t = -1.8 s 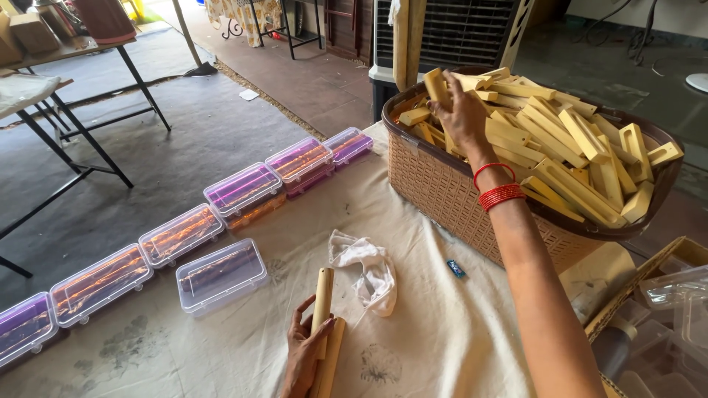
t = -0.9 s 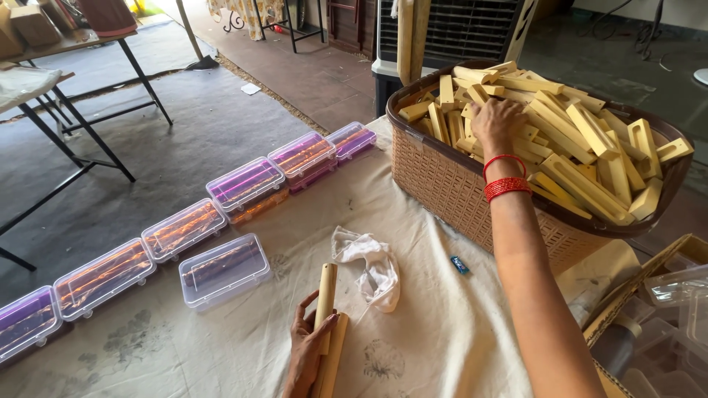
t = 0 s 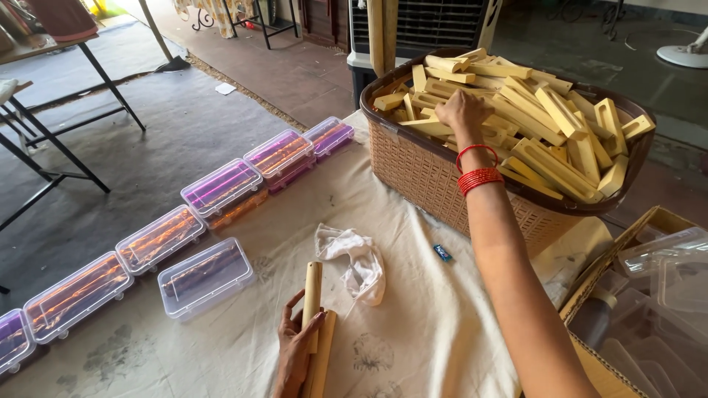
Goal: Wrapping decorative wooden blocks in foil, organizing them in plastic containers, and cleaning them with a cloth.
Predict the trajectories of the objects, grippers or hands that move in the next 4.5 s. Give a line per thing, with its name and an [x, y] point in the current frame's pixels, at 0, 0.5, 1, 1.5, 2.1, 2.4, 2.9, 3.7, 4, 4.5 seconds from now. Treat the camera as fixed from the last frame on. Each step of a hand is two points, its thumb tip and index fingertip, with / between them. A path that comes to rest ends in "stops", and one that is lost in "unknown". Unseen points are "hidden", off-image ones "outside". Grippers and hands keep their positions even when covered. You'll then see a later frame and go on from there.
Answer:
grooved wooden block: hidden hidden hidden hidden hidden hidden hidden [418, 94] [422, 86] [458, 47]
bunch of wooden blocks: hidden hidden hidden hidden [424, 98] [425, 95] [437, 53] hidden hidden hidden
right hand: [444, 110]/[456, 107] [411, 110]/[405, 105] [446, 69]/[448, 63] [448, 108]/[463, 80] [433, 102]/[441, 94] [437, 103]/[445, 94] [449, 49]/[453, 52] [419, 105]/[424, 89] [424, 101]/[419, 75] [460, 49]/[463, 49]

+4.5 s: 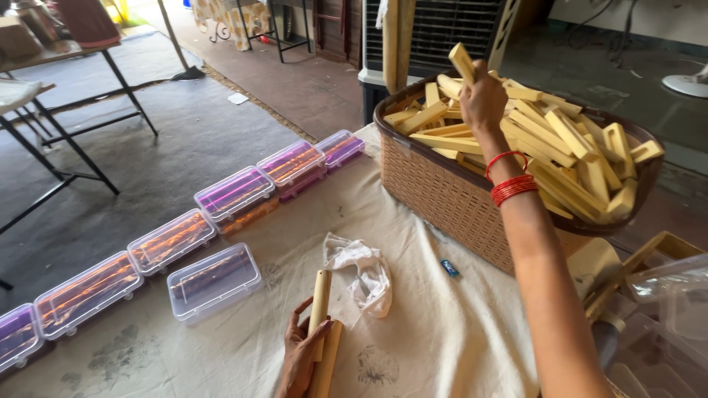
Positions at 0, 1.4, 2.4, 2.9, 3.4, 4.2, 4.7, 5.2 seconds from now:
white cleaning cloth: [365, 272] [365, 272] [365, 272] [365, 272] [365, 272] [348, 261] [375, 286] [402, 323]
grooved wooden block: [329, 360] [329, 360] [329, 360] [329, 360] [329, 360] [341, 352] [348, 348] [379, 355]
grooved wooden block: [320, 313] [296, 323] [310, 326] [301, 315] [342, 342] [351, 341] [355, 321] [362, 322]
grooved wooden block: [466, 69] [296, 350] [310, 350] [302, 335] [330, 357] [342, 375] [374, 359] [407, 325]
grooved wooden block: hidden hidden [472, 95] [425, 163] [328, 326] [367, 324] stops
left hand: [329, 322]/[312, 299] [302, 330]/[299, 313] [310, 330]/[309, 317] [291, 314]/[303, 297] [313, 319]/[305, 296] [351, 380]/[323, 345] [401, 377]/[358, 338] [366, 388]/[355, 352]
right hand: [468, 70]/[470, 71] [438, 99]/[435, 86] [484, 102]/[482, 104] [421, 214]/[418, 216] [343, 322]/[347, 296] [391, 279]/[365, 268] [413, 326]/[393, 308] [432, 303]/[408, 301]

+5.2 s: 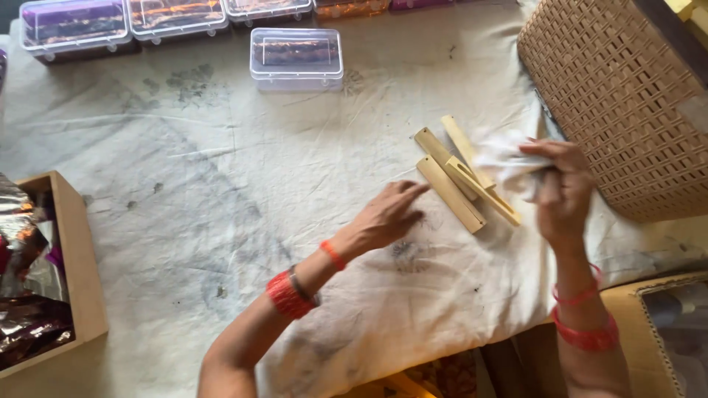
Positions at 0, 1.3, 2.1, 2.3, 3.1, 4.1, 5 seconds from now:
white cleaning cloth: [511, 161] [372, 197] [330, 195] [309, 198] [335, 130] [336, 135] [316, 167]
grooved wooden block: [450, 195] [449, 190] [332, 168] [326, 156] [338, 182] [331, 188] [330, 169]
left hand: [424, 214]/[428, 183] [473, 198]/[480, 181] [321, 141]/[339, 136] [310, 139]/[323, 128] [335, 144]/[350, 135] [330, 152]/[347, 142] [319, 140]/[338, 143]
right hand: [543, 165]/[520, 151] [379, 230]/[365, 197] [352, 197]/[338, 181] [331, 192]/[310, 181] [360, 149]/[343, 138] [356, 156]/[334, 147] [341, 181]/[325, 178]

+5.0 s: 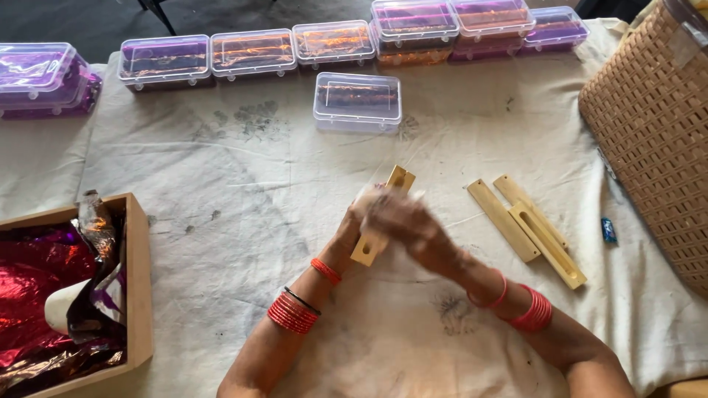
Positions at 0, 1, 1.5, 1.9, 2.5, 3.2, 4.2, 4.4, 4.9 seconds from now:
white cleaning cloth: [373, 216] [419, 178] [417, 175] [417, 174] [387, 219] [360, 245] [372, 218] [394, 188] [391, 196]
grooved wooden block: [383, 216] [389, 220] [374, 225] [375, 229] [371, 226] [381, 205] [389, 214] [389, 229] [384, 218]
left hand: [376, 187]/[393, 189] [388, 191]/[401, 188] [386, 200]/[405, 183] [389, 198]/[414, 188] [371, 195]/[383, 181] [370, 188]/[393, 176] [353, 182]/[404, 190] [357, 184]/[400, 190] [376, 192]/[390, 186]
right hand: [393, 229]/[379, 226] [434, 188]/[423, 169] [436, 189]/[426, 169] [436, 189]/[426, 169] [407, 225]/[397, 216] [384, 245]/[363, 237] [401, 209]/[383, 200] [403, 211]/[386, 197] [401, 214]/[388, 190]

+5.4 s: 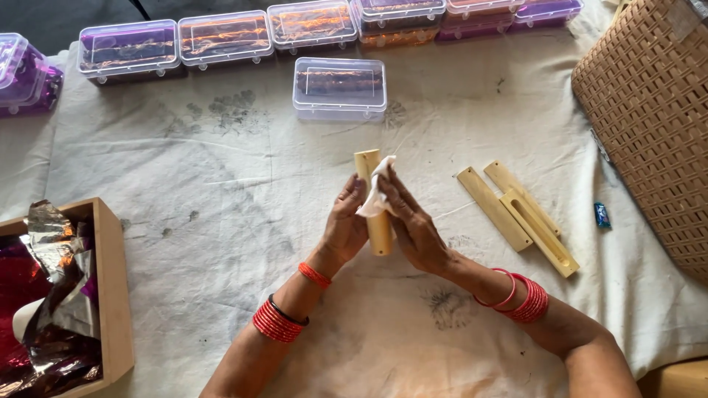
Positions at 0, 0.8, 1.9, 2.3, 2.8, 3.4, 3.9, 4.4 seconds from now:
white cleaning cloth: [377, 190] [402, 210] [379, 186] [354, 226] [358, 228] [365, 217] [371, 199] [393, 188]
grooved wooden block: [374, 203] [375, 202] [386, 212] [364, 196] [365, 199] [373, 200] [364, 214] [379, 227]
left hand: [355, 181]/[368, 166] [361, 176]/[381, 170] [368, 185]/[384, 183] [350, 178]/[364, 164] [318, 170]/[365, 162] [326, 177]/[370, 174] [329, 178]/[372, 175] [385, 190]/[392, 195]
right hand: [390, 211]/[378, 181] [409, 196]/[395, 189] [388, 210]/[373, 203] [374, 238]/[345, 232] [368, 245]/[352, 234] [375, 234]/[360, 224] [391, 220]/[366, 205] [401, 204]/[396, 161]

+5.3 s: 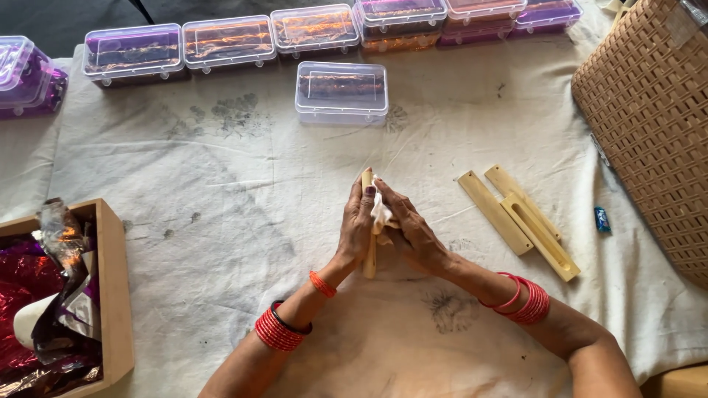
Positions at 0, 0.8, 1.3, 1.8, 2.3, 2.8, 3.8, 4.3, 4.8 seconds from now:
white cleaning cloth: [382, 212] [379, 223] [379, 239] [381, 238] [378, 247] [384, 228] [401, 197] [359, 236] [359, 224]
grooved wooden block: [368, 223] [363, 221] [362, 220] [362, 219] [360, 218] [370, 221] [376, 236] [362, 209] [360, 215]
left hand: [368, 189]/[370, 171] [355, 185]/[368, 171] [352, 181]/[370, 175] [355, 179]/[371, 176] [353, 179]/[369, 175] [359, 185]/[379, 182] [373, 192]/[384, 175] [351, 179]/[361, 162] [353, 177]/[372, 167]
right hand: [387, 225]/[380, 182] [381, 226]/[368, 206] [387, 241]/[364, 222] [387, 238]/[367, 222] [385, 246]/[361, 230] [377, 232]/[371, 215] [390, 207]/[387, 197] [369, 243]/[350, 233] [361, 253]/[346, 240]

